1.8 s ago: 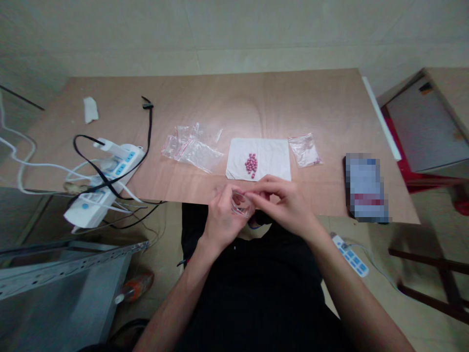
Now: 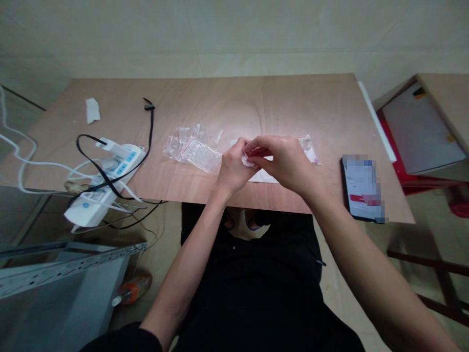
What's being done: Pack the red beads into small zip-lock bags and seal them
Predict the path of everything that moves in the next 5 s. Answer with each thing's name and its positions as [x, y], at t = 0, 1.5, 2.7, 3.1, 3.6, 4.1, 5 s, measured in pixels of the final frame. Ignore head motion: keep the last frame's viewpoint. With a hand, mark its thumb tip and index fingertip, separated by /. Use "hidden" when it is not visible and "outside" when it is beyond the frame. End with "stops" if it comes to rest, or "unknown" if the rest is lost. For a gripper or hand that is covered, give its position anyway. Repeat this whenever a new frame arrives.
small clear zip-lock bag: [248, 159] [254, 159] [266, 167] [267, 171] [273, 168] [312, 150] [316, 148]
small clear zip-lock bag: hidden hidden hidden hidden hidden [200, 157] [253, 163]
pinch of red beads: [248, 154] hidden [257, 179] [259, 181] [267, 181] hidden hidden
left hand: [258, 161]/[252, 154] [263, 162]/[254, 148] [268, 155]/[262, 161] [277, 161]/[270, 163] [268, 159]/[267, 163] [193, 147]/[187, 144] [248, 156]/[252, 155]
right hand: [252, 157]/[243, 157] [259, 152]/[260, 156] [272, 157]/[273, 162] [272, 162]/[274, 168] [279, 159]/[278, 158] [324, 136]/[327, 131] [253, 156]/[260, 146]

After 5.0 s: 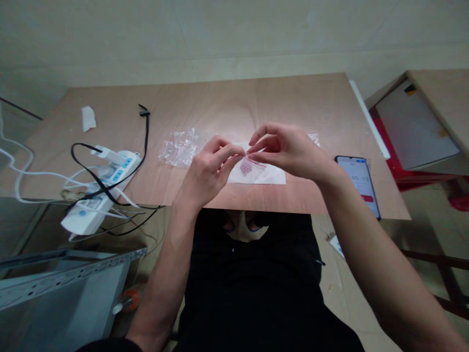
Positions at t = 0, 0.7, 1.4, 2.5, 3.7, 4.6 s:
small clear zip-lock bag: [245, 166] [227, 163] [225, 163] [236, 167] [248, 172] [252, 175]
pinch of red beads: hidden hidden [249, 162] [236, 158] [252, 183] [252, 188]
left hand: [240, 159]/[244, 158] [243, 164]/[232, 152] [238, 168]/[230, 155] [244, 170]/[242, 159] [248, 155]/[241, 160] [258, 163]/[253, 167]
right hand: [245, 159]/[252, 149] [254, 156]/[255, 150] [253, 162]/[251, 165] [248, 160]/[237, 165] [251, 162]/[257, 139] [253, 167]/[256, 169]

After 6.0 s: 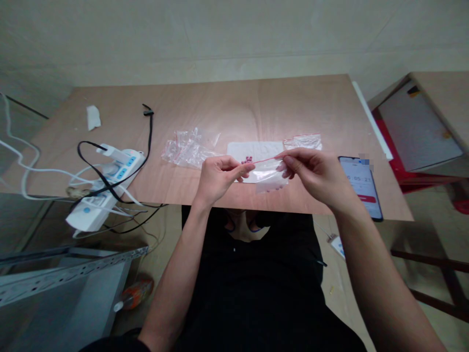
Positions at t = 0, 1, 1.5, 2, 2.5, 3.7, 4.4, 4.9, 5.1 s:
small clear zip-lock bag: [268, 174] [292, 159] [305, 150] stops
small clear zip-lock bag: hidden [217, 149] [246, 168] [248, 167] [241, 163] [225, 158] [224, 158] [232, 160] [231, 161]
pinch of red beads: hidden hidden hidden hidden hidden [246, 160] [245, 159] [235, 153] hidden
left hand: [256, 163]/[245, 173] [218, 148]/[214, 145] [244, 160]/[243, 161] [247, 165]/[246, 166] [256, 166]/[247, 152] [239, 163]/[227, 151] [238, 162]/[226, 151] [243, 166]/[234, 155] [245, 166]/[234, 155]
right hand: [282, 158]/[275, 161] [268, 130]/[261, 124] [242, 159]/[242, 159] [253, 159]/[248, 157] [246, 156]/[244, 154] [250, 161]/[248, 163] [251, 158]/[247, 160] [241, 154]/[232, 160] [238, 158]/[230, 160]

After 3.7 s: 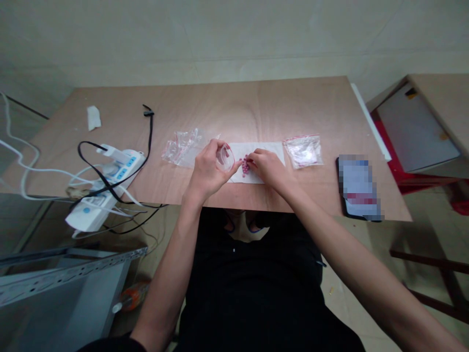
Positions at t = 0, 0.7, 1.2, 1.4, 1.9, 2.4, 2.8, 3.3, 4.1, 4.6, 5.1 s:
small clear zip-lock bag: [226, 158] [224, 158] [233, 161] [232, 161] [228, 159] [230, 158] [230, 159] [252, 165] [256, 172] [259, 171] [290, 159]
pinch of red beads: [246, 160] [245, 159] [235, 154] hidden hidden hidden [227, 173] [256, 180] [260, 188] [265, 185] [298, 180]
left hand: [239, 163]/[227, 152] [238, 162]/[226, 151] [243, 166]/[234, 155] [245, 166]/[235, 155] [244, 163]/[230, 154] [246, 163]/[234, 151] [229, 144]/[225, 144] [250, 152]/[245, 155] [257, 157]/[253, 162] [259, 160]/[254, 163] [236, 151]/[237, 159]
right hand: [250, 162]/[248, 163] [251, 158]/[247, 160] [241, 155]/[232, 160] [238, 158]/[230, 160] [254, 156]/[250, 156] [231, 155]/[231, 161] [234, 149]/[239, 153] [243, 153]/[248, 156] [261, 157]/[267, 165] [259, 160]/[263, 165] [296, 139]/[292, 135]

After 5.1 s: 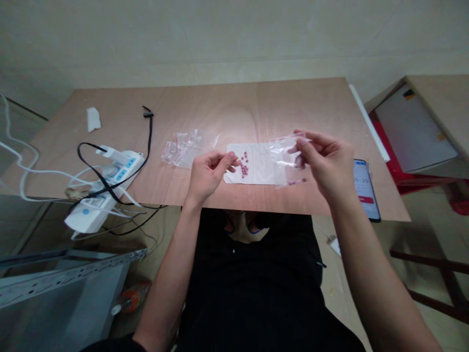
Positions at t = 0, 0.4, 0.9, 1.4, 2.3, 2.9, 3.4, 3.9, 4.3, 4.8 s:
small clear zip-lock bag: [289, 160] [302, 149] stops
small clear zip-lock bag: hidden hidden [188, 157] [211, 154] [257, 175] [249, 185] [226, 169] [221, 170] [222, 168] [226, 158]
pinch of red beads: [297, 181] [310, 174] hidden hidden hidden hidden hidden hidden hidden hidden
left hand: [235, 152]/[236, 161] [186, 161]/[178, 157] [178, 151]/[180, 153] [200, 150]/[205, 153] [270, 189]/[262, 162] [256, 184]/[248, 182] [235, 168]/[228, 161] [228, 166]/[222, 160] [229, 165]/[224, 158] [233, 155]/[228, 147]
right hand: [294, 140]/[290, 136] [317, 128]/[329, 118] [294, 142]/[293, 131] [278, 140]/[272, 133] [249, 183]/[250, 176] [255, 167]/[252, 171] [244, 166]/[243, 168] [243, 164]/[243, 167] [246, 165]/[243, 168] [247, 165]/[245, 167]

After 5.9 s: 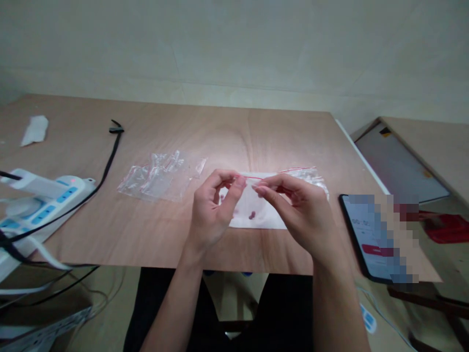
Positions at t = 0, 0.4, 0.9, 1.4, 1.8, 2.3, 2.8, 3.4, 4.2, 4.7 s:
small clear zip-lock bag: [249, 198] [253, 199] [256, 199] [255, 205] [270, 212] [302, 188] [296, 190] stops
small clear zip-lock bag: hidden hidden hidden hidden hidden [159, 183] [183, 193] [229, 203] [203, 202] [238, 209]
pinch of red beads: [252, 215] [255, 212] [263, 213] [259, 215] [280, 228] [316, 214] hidden hidden hidden hidden
left hand: [244, 183]/[243, 180] [252, 183]/[247, 188] [262, 187]/[261, 190] [264, 196]/[262, 195] [263, 200]/[275, 205] [164, 184]/[150, 176] [181, 186]/[185, 184] [253, 226]/[242, 168] [224, 207]/[204, 191] [256, 219]/[239, 196]
right hand: [255, 188]/[255, 190] [262, 181]/[263, 188] [257, 189]/[257, 190] [262, 197]/[262, 200] [279, 201]/[276, 196] [312, 165]/[316, 162] [275, 173]/[270, 166] [236, 199]/[226, 199] [235, 208]/[229, 214] [243, 207]/[233, 214]

